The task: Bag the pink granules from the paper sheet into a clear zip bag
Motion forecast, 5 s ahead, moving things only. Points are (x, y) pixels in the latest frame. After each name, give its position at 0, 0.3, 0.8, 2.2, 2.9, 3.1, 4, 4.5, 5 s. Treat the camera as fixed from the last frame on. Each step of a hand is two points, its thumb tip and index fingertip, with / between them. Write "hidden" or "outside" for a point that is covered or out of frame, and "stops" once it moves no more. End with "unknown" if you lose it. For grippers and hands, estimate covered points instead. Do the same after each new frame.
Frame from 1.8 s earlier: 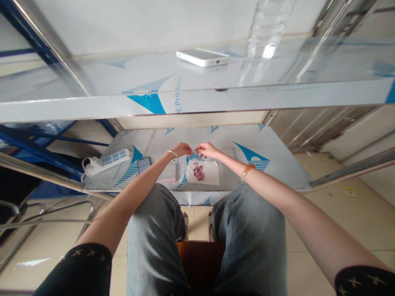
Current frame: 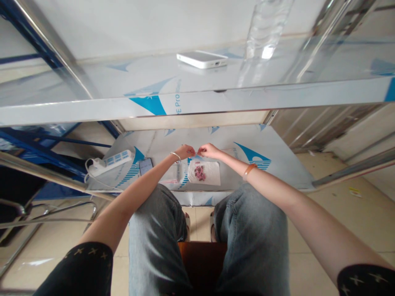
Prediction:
clear zip bag: (196, 157) (196, 156) (196, 157) (199, 155) (203, 155) (211, 155) (229, 153) stops
left hand: (193, 155)/(194, 156) (194, 154)/(195, 155) (194, 154)/(193, 155) (197, 154)/(195, 156) (194, 155)/(192, 155) (186, 162)/(184, 161) (167, 175)/(168, 172) unknown
right hand: (199, 154)/(198, 156) (198, 155)/(197, 155) (198, 156)/(197, 156) (197, 156)/(200, 157) (204, 150)/(200, 151) (210, 150)/(208, 152) (230, 150)/(227, 148) (226, 153)/(223, 150) (217, 161)/(214, 160)

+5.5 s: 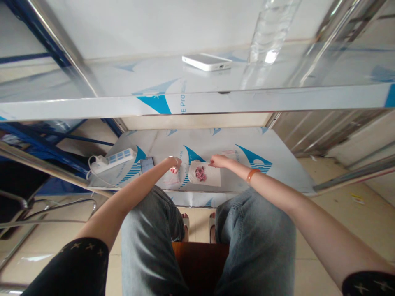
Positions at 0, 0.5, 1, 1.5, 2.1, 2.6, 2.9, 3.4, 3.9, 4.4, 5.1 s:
clear zip bag: (175, 173) (191, 163) (191, 162) (193, 163) (194, 162) (194, 161) (194, 160) (197, 159) stops
left hand: (178, 174)/(177, 172) (192, 158)/(189, 160) (196, 154)/(191, 159) (193, 156)/(194, 161) (195, 156)/(194, 162) (196, 156)/(192, 162) (195, 155)/(192, 162) (194, 155)/(192, 162) (195, 154)/(194, 161) (195, 167)/(200, 153) (204, 165)/(198, 161)
right hand: (209, 166)/(212, 168) (192, 164)/(195, 166) (194, 161)/(195, 163) (194, 158)/(196, 162) (197, 159)/(197, 161) (195, 159)/(198, 159) (195, 158)/(197, 159) (202, 156)/(203, 156) (198, 159)/(196, 157) (198, 164)/(197, 157) (200, 161)/(199, 163)

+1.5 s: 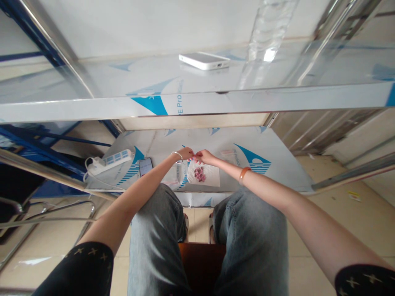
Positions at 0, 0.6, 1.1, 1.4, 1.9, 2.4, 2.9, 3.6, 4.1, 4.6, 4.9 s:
left hand: (192, 157)/(193, 161) (193, 156)/(193, 162) (195, 156)/(191, 163) (194, 155)/(191, 162) (193, 156)/(191, 162) (194, 155)/(192, 161) (194, 167)/(198, 153) (203, 165)/(197, 162) (202, 169)/(198, 161) (192, 169)/(192, 162) (196, 168)/(192, 162)
right hand: (193, 158)/(195, 162) (196, 159)/(196, 162) (194, 159)/(196, 160) (194, 158)/(196, 159) (201, 156)/(202, 156) (197, 159)/(194, 157) (197, 164)/(196, 157) (199, 161)/(198, 163) (197, 163)/(198, 165) (201, 179)/(206, 177) (201, 184)/(203, 182)

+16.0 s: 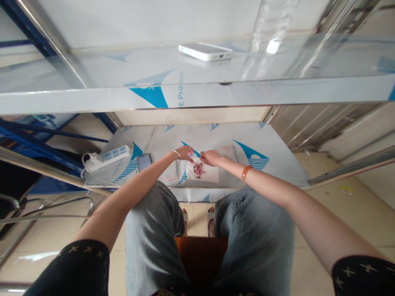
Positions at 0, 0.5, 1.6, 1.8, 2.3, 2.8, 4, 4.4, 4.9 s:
right hand: (201, 159)/(203, 160) (192, 156)/(193, 156) (204, 173)/(204, 173) (203, 172)/(205, 170) (204, 170)/(206, 171) (194, 153)/(196, 154) unknown

